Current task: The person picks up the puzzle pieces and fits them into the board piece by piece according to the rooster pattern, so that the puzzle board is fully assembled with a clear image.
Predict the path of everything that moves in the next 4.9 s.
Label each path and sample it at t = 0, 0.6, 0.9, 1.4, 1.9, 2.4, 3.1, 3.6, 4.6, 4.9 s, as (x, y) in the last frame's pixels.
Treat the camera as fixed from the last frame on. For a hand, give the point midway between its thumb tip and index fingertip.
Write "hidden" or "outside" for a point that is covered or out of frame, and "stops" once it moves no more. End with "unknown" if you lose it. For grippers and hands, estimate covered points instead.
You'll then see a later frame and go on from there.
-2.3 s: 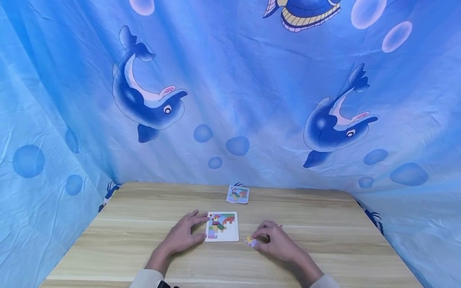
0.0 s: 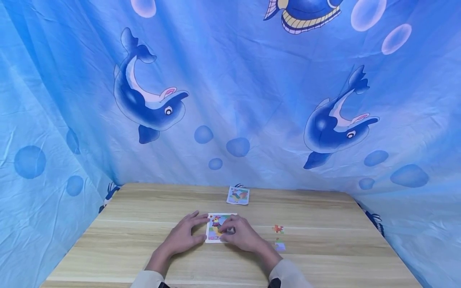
red-orange and green puzzle piece: (278, 229) (278, 229) (278, 229) (278, 229) (278, 229) (278, 229) (256, 222) (239, 222) (231, 225) (230, 226)
right hand: (214, 238) (215, 239) (225, 233) (271, 228) (278, 232) (278, 233) (255, 227) (238, 226) (229, 230) (226, 228)

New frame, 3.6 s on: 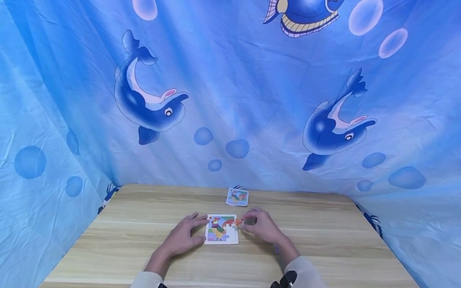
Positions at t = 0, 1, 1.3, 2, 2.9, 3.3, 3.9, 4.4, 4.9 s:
red-orange and green puzzle piece: (238, 223) (230, 226) stops
purple and green puzzle piece: (277, 248) (277, 248) (277, 248) (277, 248) (277, 248) (279, 247) (278, 246) (275, 243) (253, 234)
right hand: (237, 227) (228, 231) (225, 229) (223, 231) (272, 240) (277, 248) (278, 250) (275, 245) (252, 238)

